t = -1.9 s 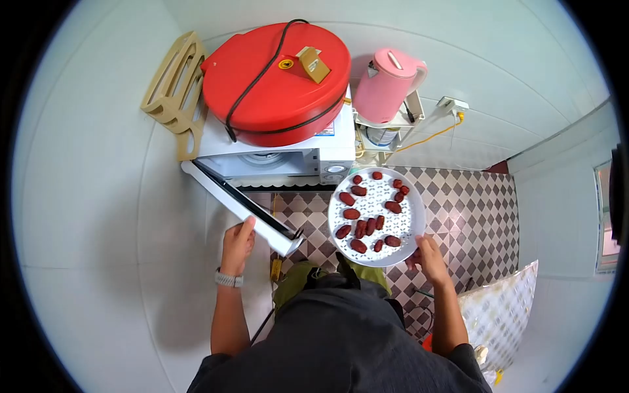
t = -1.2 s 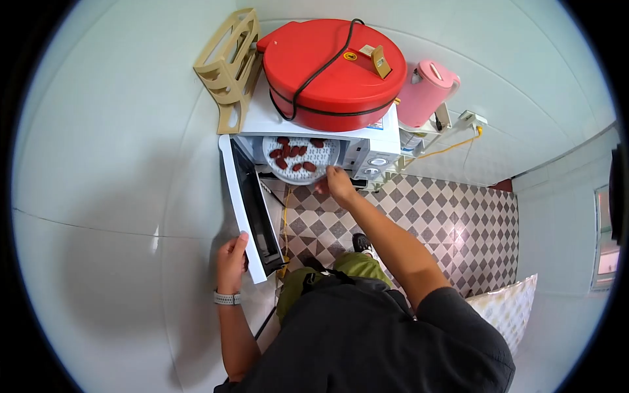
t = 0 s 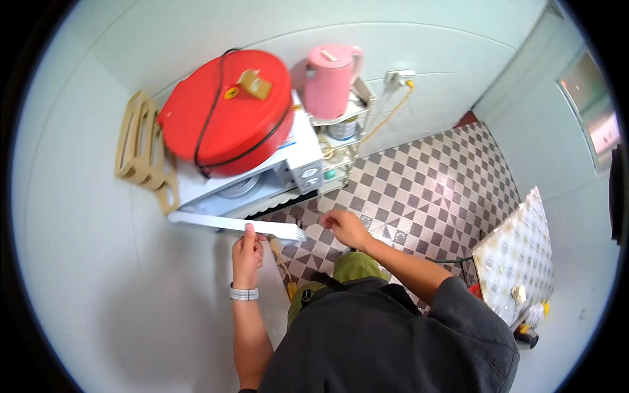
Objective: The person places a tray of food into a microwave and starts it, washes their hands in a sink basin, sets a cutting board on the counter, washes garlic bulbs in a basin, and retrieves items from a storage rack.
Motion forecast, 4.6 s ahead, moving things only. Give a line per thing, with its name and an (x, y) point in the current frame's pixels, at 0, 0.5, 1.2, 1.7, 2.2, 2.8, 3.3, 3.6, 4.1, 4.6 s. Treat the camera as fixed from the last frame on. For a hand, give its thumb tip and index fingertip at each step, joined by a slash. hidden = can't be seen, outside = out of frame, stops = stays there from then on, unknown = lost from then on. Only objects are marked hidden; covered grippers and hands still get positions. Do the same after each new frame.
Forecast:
white microwave door with dark window: (237, 225) (239, 203) (242, 201) hidden hidden hidden hidden hidden hidden hidden
black kettle plug with short cord: (363, 100) (363, 100) (363, 100) (361, 92) (374, 75) (368, 56) (361, 43) (352, 35) (357, 28) (367, 62)
left hand: (249, 226)/(264, 244) (268, 192)/(272, 194) (311, 255)/(314, 258) (325, 251)/(330, 253) (319, 217)/(323, 221) (367, 97)/(354, 90) (364, 69)/(354, 46) (362, 71)/(355, 50) (360, 73)/(350, 56) (349, 74)/(342, 54)
right hand: (334, 225)/(327, 223) (406, 231)/(399, 227) (385, 104)/(388, 100) (369, 88)/(371, 87) (376, 65)/(378, 68) (372, 48)/(373, 46) (373, 34)/(373, 33) (365, 25)/(364, 24) (357, 20)/(354, 19) (372, 62)/(368, 56)

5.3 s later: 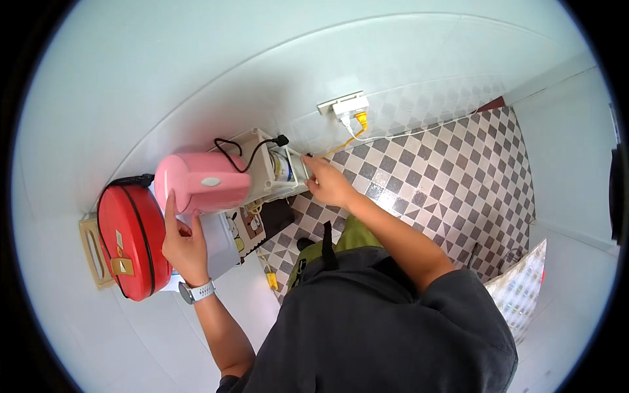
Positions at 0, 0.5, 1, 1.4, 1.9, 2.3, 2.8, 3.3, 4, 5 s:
black microwave plug with long cord: (309, 155) (309, 155) (309, 155) (309, 155) (315, 155) (326, 156) (343, 152) (338, 148) (356, 146) (324, 135)
left hand: (195, 216)/(172, 193) (211, 221)/(183, 199) (277, 267)/(271, 255) (274, 284)/(271, 277) (281, 281)/(281, 275) (285, 276)/(284, 270) (281, 281)/(283, 274) (299, 257)/(302, 252) (340, 151)/(340, 140) (337, 130)/(336, 142)
right hand: (311, 180)/(306, 157) (349, 198)/(343, 196) (319, 170)/(318, 168) (310, 157)/(311, 156) (309, 154)/(311, 155) (320, 153)/(328, 155) (336, 154)/(348, 151) (331, 151)/(345, 150) (349, 150)/(364, 147) (357, 155)/(363, 149)

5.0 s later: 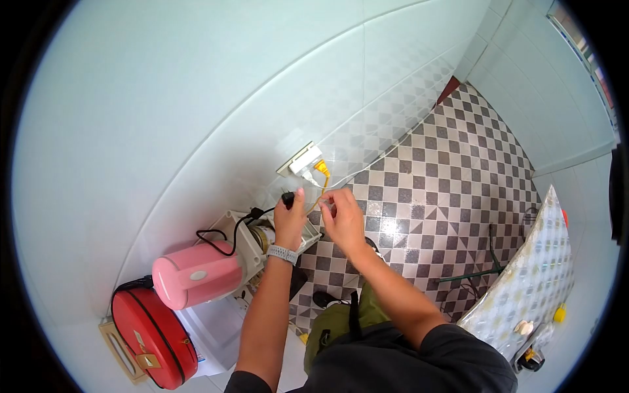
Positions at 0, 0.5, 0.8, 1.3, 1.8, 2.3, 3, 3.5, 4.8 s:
black microwave plug with long cord: (288, 198) (291, 180) (290, 179) (289, 181) (305, 194) (315, 183) (307, 177) (299, 176) (301, 191)
white plug with thin white cord: (307, 175) (309, 177) (308, 175) (320, 197) hidden hidden hidden hidden hidden
left hand: (298, 189)/(302, 200) (300, 164)/(306, 184) (299, 164)/(303, 184) (300, 165)/(309, 182) (317, 200)/(309, 183) (321, 202)/(319, 188) (312, 213)/(309, 195) (304, 324)/(306, 305) outside
right hand: (325, 205)/(328, 198) (311, 186)/(321, 183) (315, 185)/(318, 184) (326, 205)/(332, 205) (312, 205)/(317, 194) (316, 189)/(323, 183) (308, 183)/(317, 180) (300, 181)/(308, 183) (261, 371)/(264, 367)

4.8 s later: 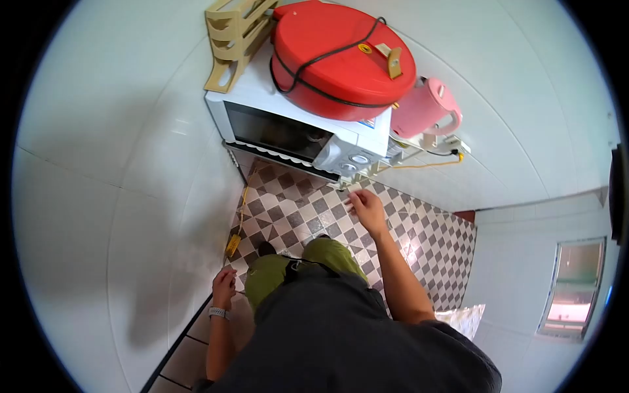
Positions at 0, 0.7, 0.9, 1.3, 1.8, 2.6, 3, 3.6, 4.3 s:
small handful of red dates: hidden (223, 249) (255, 230) (323, 228) (355, 232) hidden hidden hidden hidden
left hand: (230, 273)/(235, 273) (200, 238)/(223, 235) (228, 215)/(261, 210) (299, 208)/(331, 199) (308, 218)/(315, 216) (216, 282)/(220, 279) (216, 287)/(219, 283) stops
right hand: (353, 195)/(350, 196) (322, 199)/(317, 201) (299, 210)/(279, 211) (339, 210)/(319, 206) (359, 217)/(354, 219) (361, 162)/(357, 171) (361, 165)/(362, 170) (362, 164)/(361, 171) (356, 184)/(357, 188)

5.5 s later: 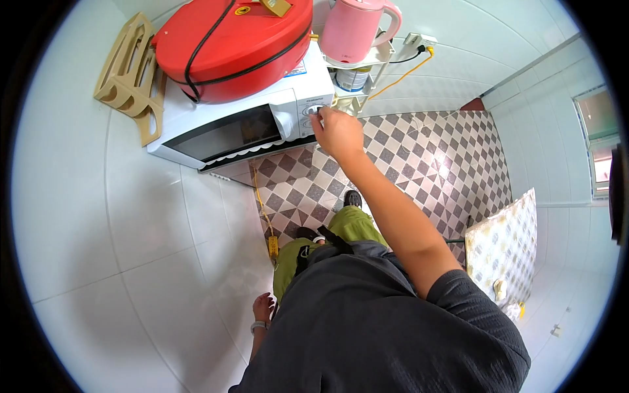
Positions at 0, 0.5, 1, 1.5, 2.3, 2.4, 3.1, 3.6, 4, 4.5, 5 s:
right hand: (316, 117)/(326, 123) (330, 127)/(333, 129) (320, 111)/(310, 118) (319, 110)/(313, 116) (318, 109)/(312, 115) (318, 110)/(312, 116) (318, 110)/(312, 116) (325, 135)/(319, 139) (314, 126)/(322, 131) (316, 124)/(314, 133) (317, 123)/(310, 133)

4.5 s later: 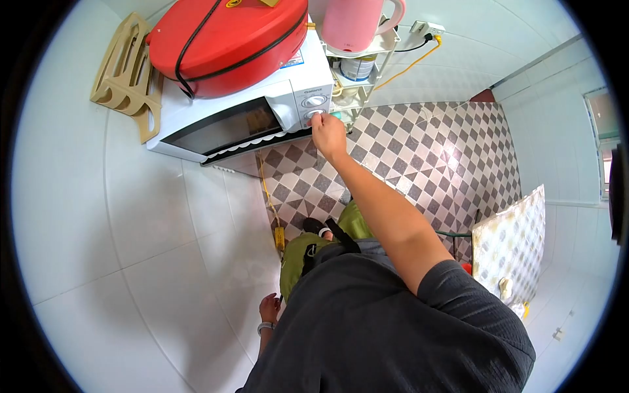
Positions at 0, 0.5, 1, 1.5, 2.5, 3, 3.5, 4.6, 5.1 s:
small handful of red dates: hidden hidden hidden hidden hidden hidden hidden (564, 118) (551, 70)
left hand: (272, 297)/(275, 294) (272, 296)/(276, 293) (272, 292)/(275, 288) (272, 290)/(275, 286) (279, 287)/(281, 284) (316, 229)/(316, 228) (399, 123)/(400, 125) (519, 88)/(517, 89) (551, 66)/(551, 66)
right hand: (317, 115)/(315, 124) (318, 115)/(311, 125) (317, 115)/(311, 125) (317, 116)/(311, 125) (318, 118)/(308, 127) (433, 138)/(431, 141) (515, 167)/(512, 166) (564, 115)/(562, 113) (550, 66)/(548, 65)

